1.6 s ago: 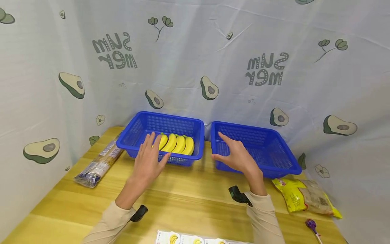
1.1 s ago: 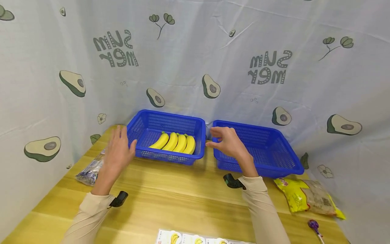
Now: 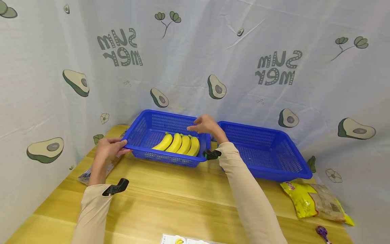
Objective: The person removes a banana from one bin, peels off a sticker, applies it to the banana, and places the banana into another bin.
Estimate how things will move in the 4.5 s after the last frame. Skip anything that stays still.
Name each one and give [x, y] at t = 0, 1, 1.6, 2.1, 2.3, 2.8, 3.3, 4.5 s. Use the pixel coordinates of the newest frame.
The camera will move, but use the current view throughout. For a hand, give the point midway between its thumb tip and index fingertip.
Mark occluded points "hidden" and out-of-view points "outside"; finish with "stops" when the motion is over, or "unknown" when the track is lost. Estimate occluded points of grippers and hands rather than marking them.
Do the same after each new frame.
yellow banana: [195, 146] [191, 145] [189, 145] [189, 141] [190, 137] [192, 129] [200, 133] [216, 171]
left hand: [130, 141] [129, 139] [130, 138] [129, 139] [130, 139] [131, 139] [130, 139] [205, 170]
right hand: [197, 127] [198, 135] [196, 137] [194, 133] [194, 128] [194, 118] [198, 124] [211, 160]

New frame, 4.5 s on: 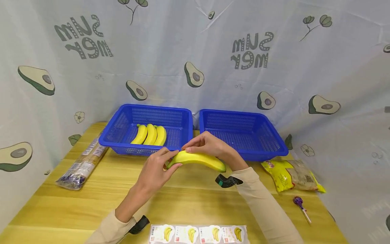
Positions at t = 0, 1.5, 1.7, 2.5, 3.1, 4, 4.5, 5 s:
yellow banana: [197, 159] [198, 179] [199, 178] [204, 180] [198, 179] stops
strip of banana stickers: [199, 235] [199, 235] [199, 235] [199, 235] [210, 234] [191, 223] [191, 221] [184, 207]
white banana sticker: [234, 235] [234, 235] [234, 235] [234, 235] [236, 235] [222, 221] [221, 219] [213, 201]
left hand: [186, 160] [189, 184] [189, 185] [206, 189] [225, 231] [200, 227] [200, 225] [194, 206]
right hand: [191, 150] [211, 181] [212, 182] [214, 184] [219, 180] [218, 174] [219, 178] [215, 194]

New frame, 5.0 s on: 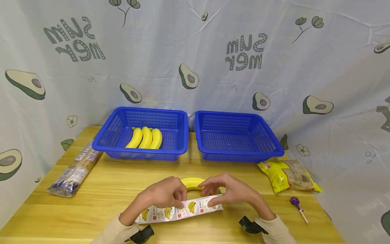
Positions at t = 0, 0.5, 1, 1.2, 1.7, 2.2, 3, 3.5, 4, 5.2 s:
strip of banana stickers: [179, 211] [177, 200] [177, 199] [177, 200] [175, 200] [177, 201] [179, 216] stops
white banana sticker: [209, 205] [205, 197] [205, 197] [205, 198] [204, 198] [205, 197] [208, 194] [204, 191] [199, 183] [197, 182]
left hand: [189, 210] [195, 196] [198, 195] [198, 195] [197, 196] [196, 196] [201, 209] [200, 192] [196, 184] [194, 183]
right hand: [211, 197] [204, 193] [203, 195] [203, 196] [205, 196] [210, 194] [210, 189] [207, 187] [207, 179] [204, 179]

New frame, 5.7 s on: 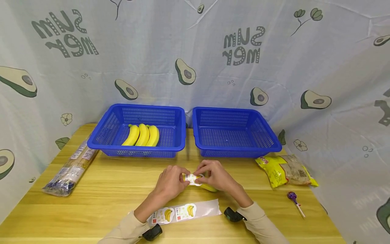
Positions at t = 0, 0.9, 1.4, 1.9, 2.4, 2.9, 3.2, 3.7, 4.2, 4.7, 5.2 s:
yellow banana: [194, 181] [193, 181] [199, 181] [213, 168] [215, 135] [210, 120] [208, 120] [207, 127] [208, 133] stops
white banana sticker: [193, 180] [193, 180] [199, 180] [214, 167] [217, 135] [211, 120] [209, 120] [209, 128] [209, 134] stops
left hand: [196, 180] [187, 185] [193, 179] [191, 167] [206, 158] [207, 149] stops
right hand: [201, 180] [207, 178] [201, 175] [217, 162] [221, 128] [219, 113] [217, 114] [217, 122] [218, 130] stops

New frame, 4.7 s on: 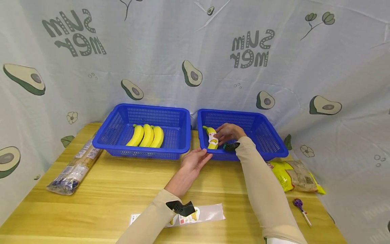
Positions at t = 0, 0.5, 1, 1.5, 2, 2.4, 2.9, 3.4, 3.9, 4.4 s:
left hand: [213, 150] [212, 150] [211, 151] [203, 158] [181, 162] [160, 159] [136, 153] [119, 149] [108, 144] [108, 144]
right hand: [222, 135] [223, 133] [225, 126] [219, 108] [203, 91] [186, 96] [175, 109] [170, 121] [167, 126] [165, 130]

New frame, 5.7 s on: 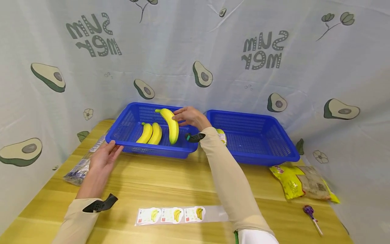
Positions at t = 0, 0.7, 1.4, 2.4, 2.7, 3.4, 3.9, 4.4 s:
yellow banana: [172, 123] [184, 121] [194, 134] [205, 165] [204, 174] [204, 180] stops
right hand: [179, 116] [187, 113] [196, 135] [210, 166] [210, 176] [210, 181] stops

